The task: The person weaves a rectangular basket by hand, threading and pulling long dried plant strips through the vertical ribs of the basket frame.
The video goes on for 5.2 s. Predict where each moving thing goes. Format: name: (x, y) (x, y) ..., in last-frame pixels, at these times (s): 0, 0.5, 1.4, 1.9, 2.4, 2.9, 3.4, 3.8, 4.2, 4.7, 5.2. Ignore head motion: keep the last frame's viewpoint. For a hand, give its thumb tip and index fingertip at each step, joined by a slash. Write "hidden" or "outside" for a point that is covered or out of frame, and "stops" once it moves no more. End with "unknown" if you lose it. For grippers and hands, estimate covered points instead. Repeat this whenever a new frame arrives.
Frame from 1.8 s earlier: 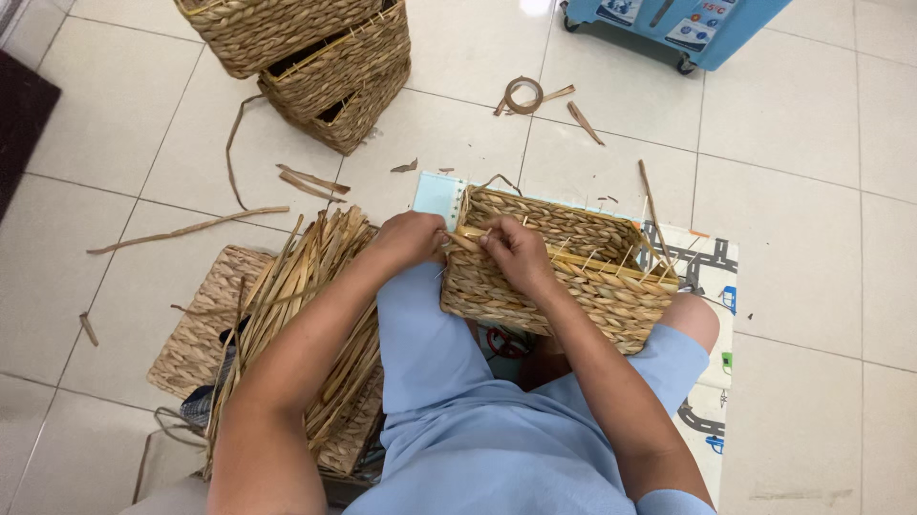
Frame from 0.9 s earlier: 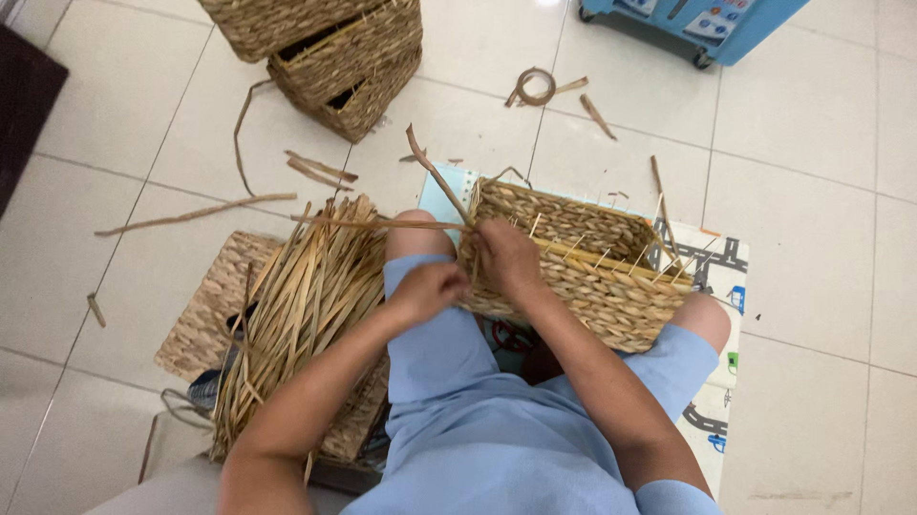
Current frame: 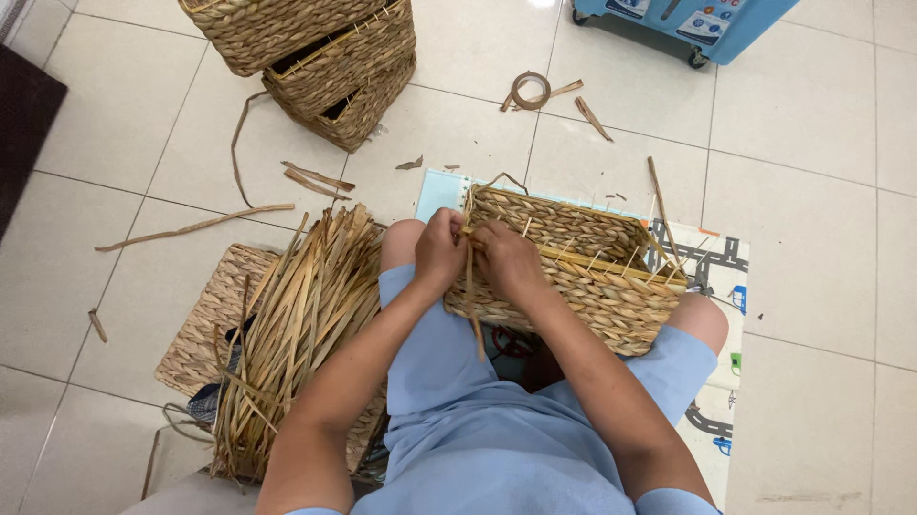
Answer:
long pale dried plant strip: (471, 296) (428, 296) (455, 274) (459, 271) (454, 271) (430, 293) (423, 297) (455, 269) (455, 242) (424, 245) (392, 249)
brown dried plant strip: (467, 230) (455, 230) (455, 232) (460, 234) (455, 234) (434, 231) (379, 232) (379, 225) (386, 241) (396, 261) (405, 281)
left hand: (466, 233)/(458, 221) (460, 234)/(460, 230) (449, 229)/(447, 226) (452, 234)/(448, 231) (442, 234)/(441, 229) (406, 220)/(409, 219) (364, 230)/(366, 224) (451, 278)/(431, 246) (439, 235)/(437, 232) (442, 283)/(461, 278) (497, 382)/(514, 359)
right hand: (475, 249)/(474, 240) (472, 234)/(476, 223) (472, 247)/(469, 236) (474, 250)/(469, 231) (480, 248)/(471, 227) (481, 243)/(472, 226) (469, 244)/(458, 217) (478, 238)/(460, 217) (479, 243)/(466, 220) (446, 248)/(452, 237) (442, 239)/(447, 238)

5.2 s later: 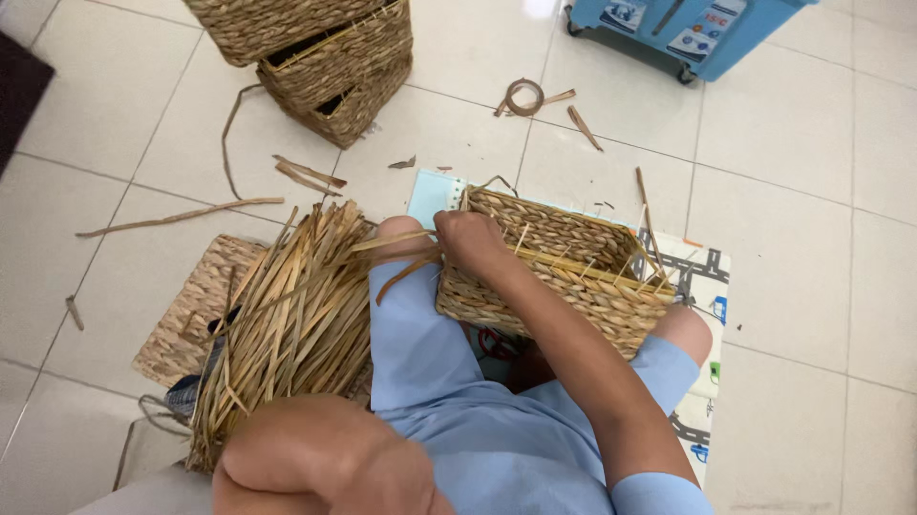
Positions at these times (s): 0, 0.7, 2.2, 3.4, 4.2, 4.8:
rectangular woven basket with exposed ribs: (556, 272) (530, 276) (515, 257) (514, 261) (516, 259) (522, 257)
long pale dried plant strip: (391, 240) hidden (492, 312) (478, 297) (577, 266) (480, 296)
brown dried plant strip: (403, 273) (542, 350) (569, 349) (593, 341) hidden hidden
left hand: (501, 364)/(520, 341) (440, 205)/(429, 187) (612, 280)/(606, 278) (597, 346)/(579, 313) (539, 272)/(546, 268) (588, 364)/(600, 356)
right hand: (441, 233)/(446, 232) (587, 241)/(594, 236) (611, 292)/(615, 284) (602, 273)/(600, 273) (606, 272)/(605, 264) (585, 280)/(594, 275)

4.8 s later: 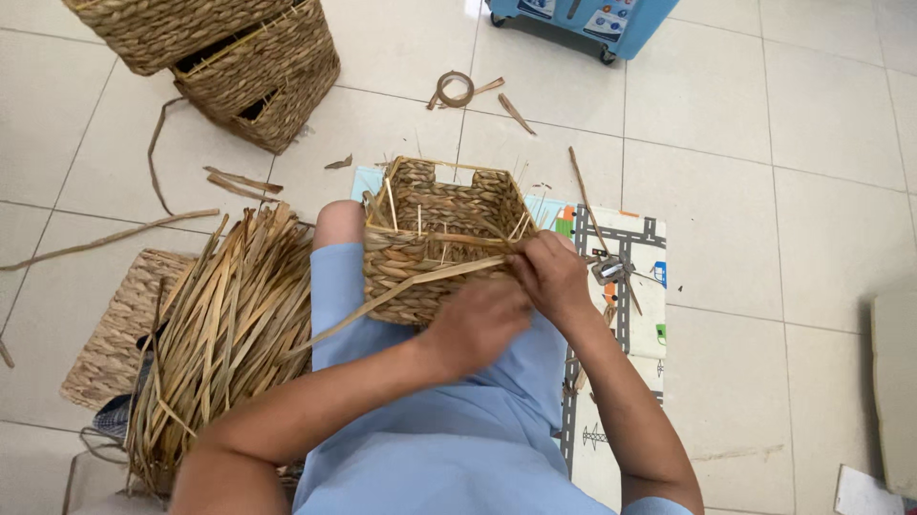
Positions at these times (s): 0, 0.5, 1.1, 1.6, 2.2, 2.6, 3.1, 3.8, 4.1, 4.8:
long pale dried plant strip: (411, 283) (305, 348) (412, 307) (493, 275) (495, 253) (466, 244) (417, 238) (420, 289) (425, 293) (415, 220)
brown dried plant strip: hidden (514, 305) hidden hidden hidden (448, 281) hidden hidden hidden (478, 310)
left hand: (515, 336)/(525, 326) (525, 263)/(538, 214) (506, 295)/(516, 277) (477, 273)/(481, 266) (473, 258)/(464, 242) (444, 240)/(433, 239) (484, 301)/(480, 292) (500, 268)/(495, 249) (508, 272)/(506, 256) (499, 254)/(509, 253)
right hand: (512, 257)/(519, 250) (529, 276)/(525, 266) (518, 259)/(517, 253) (520, 250)/(520, 242) (529, 244)/(534, 238) (495, 256)/(503, 253) (508, 253)/(512, 248) (516, 262)/(517, 258) (508, 268)/(522, 246) (510, 272)/(512, 266)

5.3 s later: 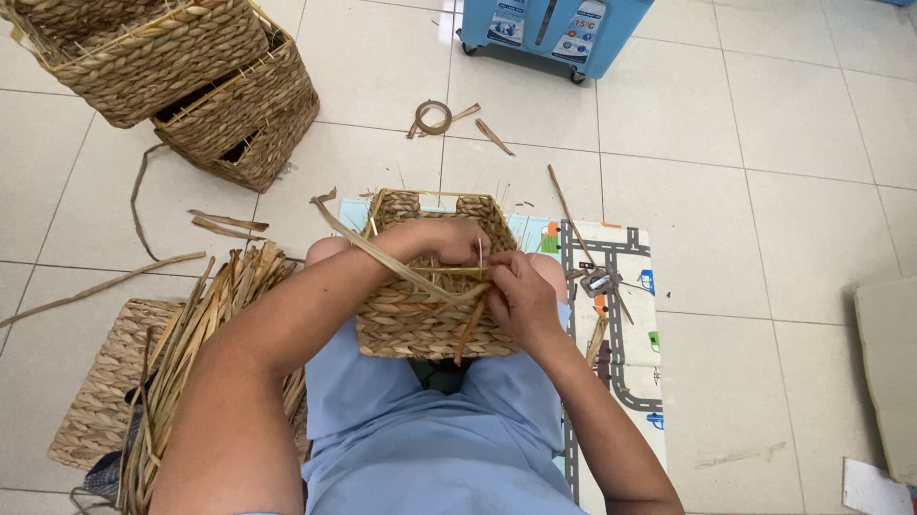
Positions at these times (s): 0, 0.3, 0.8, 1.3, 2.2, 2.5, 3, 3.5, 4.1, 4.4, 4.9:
long pale dried plant strip: (390, 263) (366, 335) (430, 367) (420, 226) (395, 230) (390, 211) (389, 218) (387, 222) (459, 281) (484, 276) (502, 291)
left hand: (484, 270)/(486, 268) (476, 265)/(484, 265) (456, 249)/(440, 246) (358, 182)/(345, 185) (276, 169)/(250, 179) (462, 253)/(475, 207) (465, 256)/(475, 252) (479, 260)/(480, 269) (493, 247)/(480, 269) (493, 250)/(482, 266) (490, 274)/(483, 272)
right hand: (492, 286)/(490, 276) (483, 286)/(490, 280) (483, 288)/(488, 279) (486, 292)/(490, 267) (489, 283)/(489, 265) (490, 279)/(489, 258) (491, 287)/(492, 262) (486, 285)/(487, 271) (488, 287)/(487, 269) (494, 274)/(502, 268) (518, 282)/(539, 286)

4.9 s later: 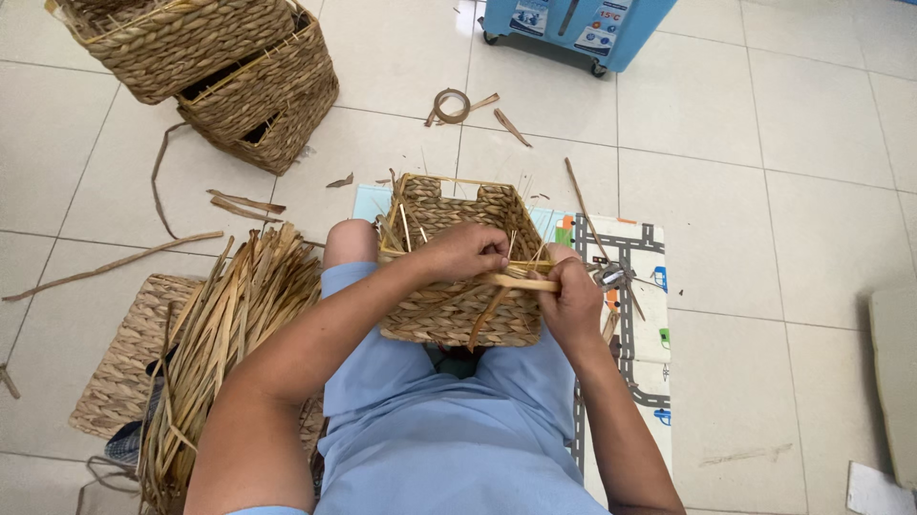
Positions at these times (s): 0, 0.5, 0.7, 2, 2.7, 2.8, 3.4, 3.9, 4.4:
long pale dried plant strip: (519, 283) (648, 289) (658, 300) (566, 273) (524, 267) (523, 269) (513, 278) (513, 277) (521, 298)
left hand: (508, 266)/(500, 263) (510, 265)/(504, 260) (509, 264)/(503, 261) (490, 264)/(497, 255) (489, 254)/(489, 248) (493, 259)/(493, 246) (488, 266)/(468, 265) (512, 255)/(496, 260) (531, 268)/(529, 263)
right hand: (534, 274)/(555, 279) (773, 319)/(717, 284) (760, 313)/(715, 266) (542, 307)/(563, 290) (509, 272)/(550, 236) (508, 275)/(549, 238) (503, 285)/(544, 252) (502, 280)/(546, 249) (528, 310)/(541, 295)

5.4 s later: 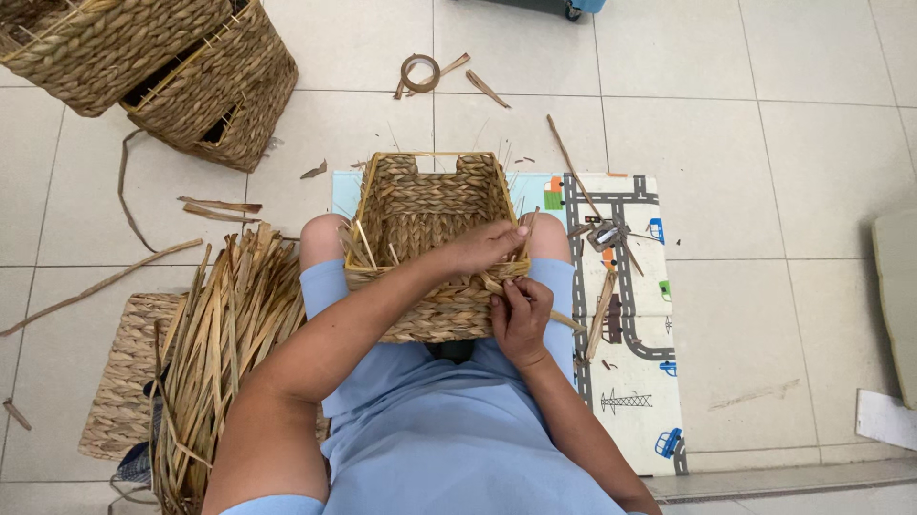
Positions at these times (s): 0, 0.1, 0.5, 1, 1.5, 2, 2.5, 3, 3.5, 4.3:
long pale dried plant strip: (533, 305) (531, 304) (501, 279) (493, 283) (497, 282) (513, 296) (533, 305) (532, 302) (535, 301) (521, 298)
left hand: (523, 229)/(511, 251) (523, 232)/(510, 252) (512, 211)/(512, 233) (525, 222)/(529, 256) (515, 211)/(517, 248) (520, 210)/(519, 253) (521, 212)/(524, 245) (502, 225)/(490, 247) (488, 261)/(494, 249) (492, 282)/(493, 268)
right hand: (498, 296)/(508, 281) (496, 296)/(505, 281) (517, 279)/(531, 251) (503, 283)/(509, 266) (506, 284)/(509, 263) (512, 283)/(511, 270) (513, 281)/(509, 269) (515, 277)/(514, 260) (506, 254)/(507, 244) (528, 308)/(525, 296)

